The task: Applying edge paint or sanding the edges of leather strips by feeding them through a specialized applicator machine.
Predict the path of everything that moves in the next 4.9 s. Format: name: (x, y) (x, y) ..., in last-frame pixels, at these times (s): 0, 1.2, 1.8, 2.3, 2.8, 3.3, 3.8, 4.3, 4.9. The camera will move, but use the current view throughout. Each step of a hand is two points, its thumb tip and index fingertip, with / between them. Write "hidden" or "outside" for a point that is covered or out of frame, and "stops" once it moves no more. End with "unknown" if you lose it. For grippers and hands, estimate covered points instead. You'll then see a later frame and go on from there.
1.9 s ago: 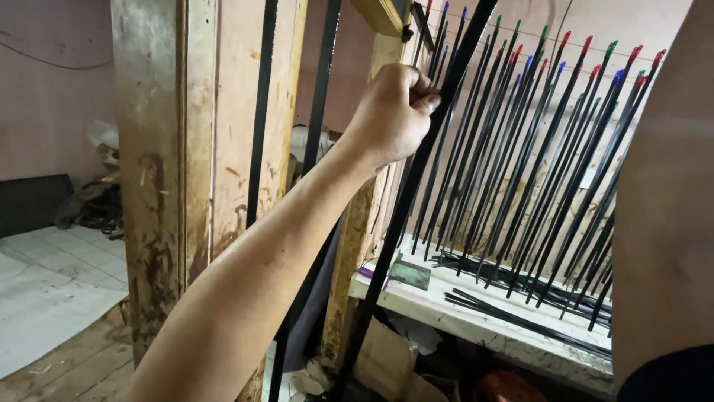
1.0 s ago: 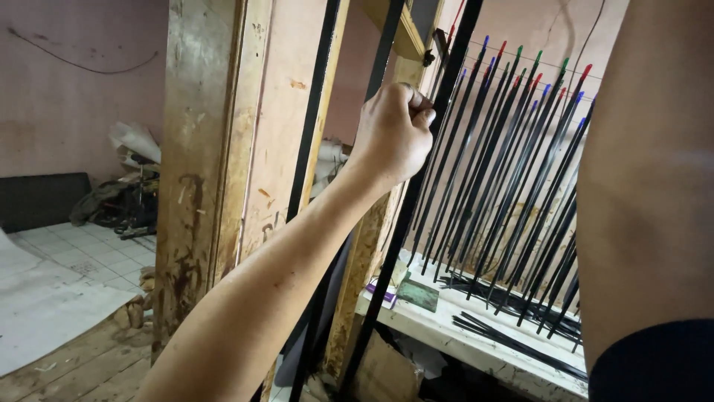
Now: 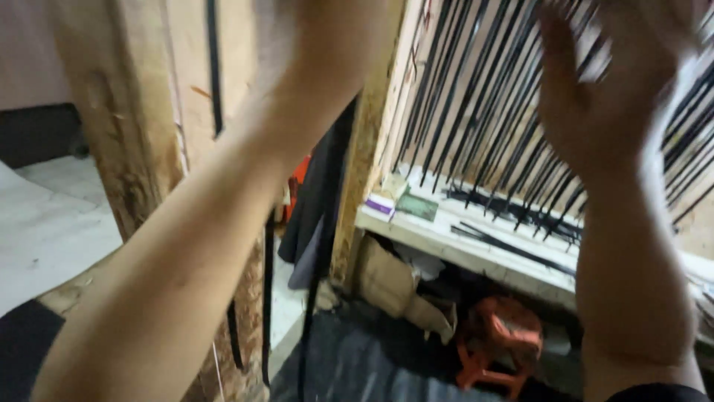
flexible black leather strip: hidden hidden hidden hidden hidden (666, 274) outside outside outside
left hand: (370, 11)/outside outside outside outside (712, 305)/(713, 312) outside outside outside outside
right hand: (546, 1)/outside outside outside outside (707, 330)/(709, 333) outside outside outside outside

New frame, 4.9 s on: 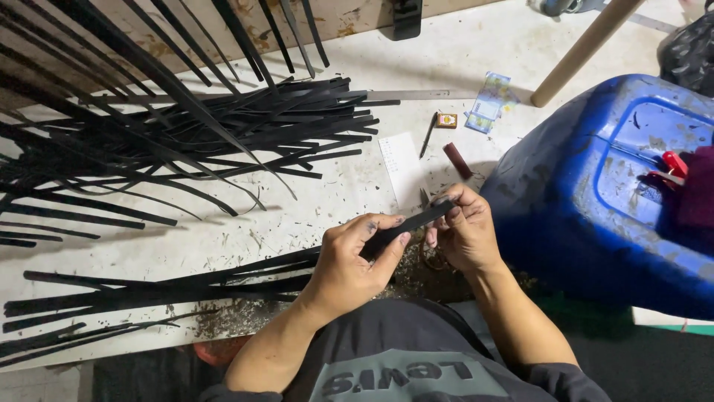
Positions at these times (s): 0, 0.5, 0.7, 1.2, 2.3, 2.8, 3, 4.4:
flexible black leather strip: (385, 238) (389, 233) (393, 233) (420, 243) (408, 214) (417, 218) (426, 223) (402, 230)
left hand: (405, 235)/(406, 224) (403, 233)/(408, 222) (407, 230)/(412, 219) (431, 234)/(429, 214) (396, 196)/(388, 185) (398, 180)/(405, 167) (409, 181)/(414, 164) (393, 159)/(408, 166)
right hand: (451, 205)/(441, 205) (450, 199)/(443, 194) (442, 205)/(437, 197) (438, 187)/(425, 188) (424, 227)/(418, 226) (426, 212)/(416, 240) (431, 211)/(420, 236) (402, 220)/(396, 221)

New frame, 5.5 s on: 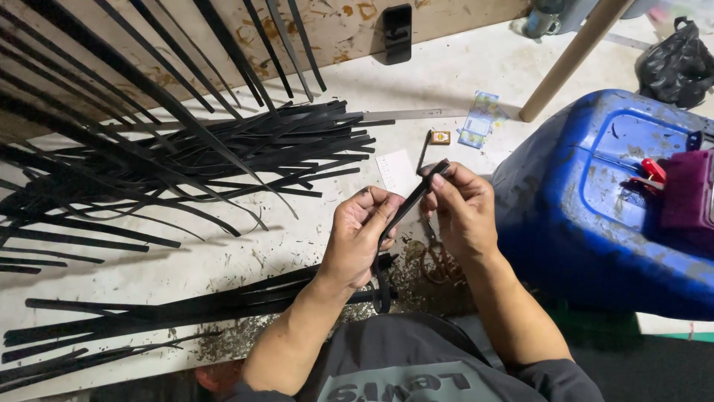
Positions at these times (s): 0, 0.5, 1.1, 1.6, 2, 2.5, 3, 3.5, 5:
flexible black leather strip: (393, 226) (390, 230) (396, 227) (390, 230) (377, 223) (370, 201) (385, 204) (384, 225) (386, 228)
maroon sandpaper roll: (450, 175) (450, 175) (450, 175) (450, 175) (450, 175) (444, 166) (432, 139) (397, 198) (403, 188)
left hand: (395, 197)/(402, 205) (397, 198)/(405, 205) (407, 200)/(408, 216) (400, 192)/(403, 207) (387, 187)/(398, 187) (371, 178)/(382, 173) (385, 188)/(397, 182) (385, 209)/(399, 203) (388, 212)/(399, 205)
right hand: (435, 176)/(428, 174) (452, 159)/(439, 164) (451, 153)/(440, 161) (430, 177)/(416, 190) (437, 167)/(441, 167) (446, 180)/(453, 165) (441, 169)/(448, 146) (411, 221)/(402, 214) (437, 200)/(426, 181)

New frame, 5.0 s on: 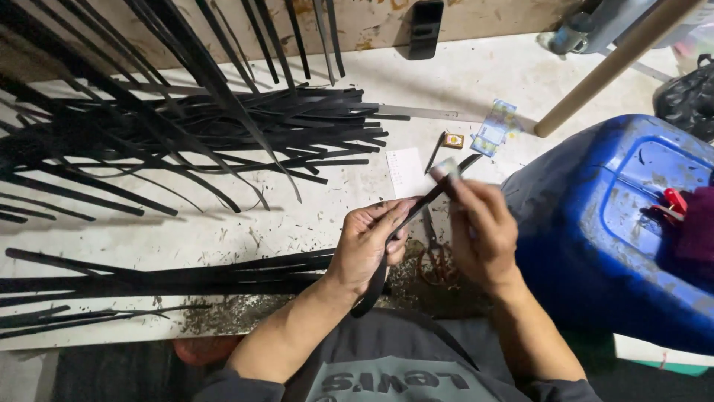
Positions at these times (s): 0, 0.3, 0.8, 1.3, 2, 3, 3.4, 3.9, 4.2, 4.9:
flexible black leather strip: (402, 223) (403, 229) (401, 238) (406, 239) (418, 221) (415, 229) (424, 224) (414, 225) (412, 230) (415, 216)
maroon sandpaper roll: (452, 184) (422, 191) (418, 208) (418, 195) (495, 143) (451, 164) (474, 151) (426, 188) (414, 197) (457, 161)
left hand: (406, 208)/(417, 203) (413, 201)/(425, 196) (405, 218)/(418, 213) (408, 214)/(417, 209) (401, 242)/(406, 236) (406, 243)/(411, 234) (410, 240)/(418, 230) (407, 235)/(416, 232) (409, 232)/(417, 234) (396, 231)/(405, 225)
right hand: (459, 203)/(453, 181) (430, 209)/(428, 181) (418, 234)/(417, 209) (416, 223)/(400, 214) (467, 175)/(480, 148) (438, 198)/(447, 174) (455, 185)/(459, 162) (423, 223)/(409, 203) (414, 234)/(402, 214) (456, 188)/(448, 167)

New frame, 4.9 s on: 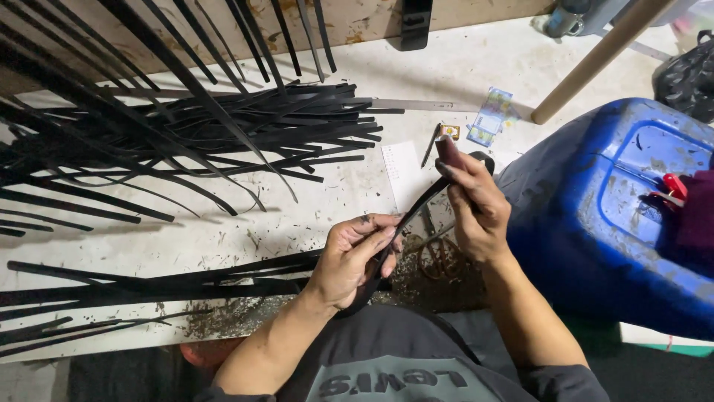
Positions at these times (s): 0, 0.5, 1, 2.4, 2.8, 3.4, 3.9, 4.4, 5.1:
flexible black leather strip: (411, 214) (400, 235) (404, 223) (418, 205) (416, 202) (428, 187) (451, 176) (455, 161) (456, 160)
maroon sandpaper roll: (451, 156) (390, 211) (395, 203) (439, 153) (406, 189) (385, 211) (416, 182) (427, 170) (417, 185)
left hand: (392, 231)/(401, 223) (402, 230)/(412, 219) (399, 227)/(412, 218) (394, 223)/(410, 209) (399, 223)/(415, 220) (395, 227)/(409, 218) (397, 222)/(413, 217) stops
right hand: (450, 184)/(442, 163) (401, 244)/(385, 233) (405, 244)/(391, 226) (442, 179)/(428, 162) (413, 223)/(396, 209) (403, 241)/(384, 229) (426, 208)/(409, 193) (434, 196)/(417, 183) (423, 209)/(407, 200)

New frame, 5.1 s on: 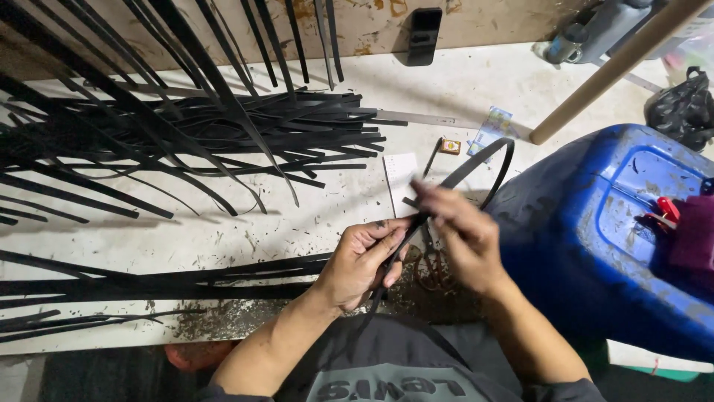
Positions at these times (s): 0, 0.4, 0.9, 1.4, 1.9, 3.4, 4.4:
flexible black leather strip: (463, 171) (465, 180) (471, 167) (474, 159) (432, 160) (414, 208) (410, 212)
maroon sandpaper roll: (425, 192) (396, 221) (391, 219) (439, 174) (424, 202) (418, 191) (411, 196)
left hand: (403, 231)/(420, 222) (402, 234)/(418, 230) (400, 237)/(417, 228) (405, 226)/(420, 214) (398, 231)/(411, 227) (403, 217)/(417, 201) (387, 223)/(399, 216)
right hand: (430, 216)/(415, 206) (412, 248)/(394, 236) (403, 251)/(387, 239) (440, 197)/(431, 182) (427, 227)/(412, 212) (418, 218)/(409, 199) (414, 223)/(400, 203)

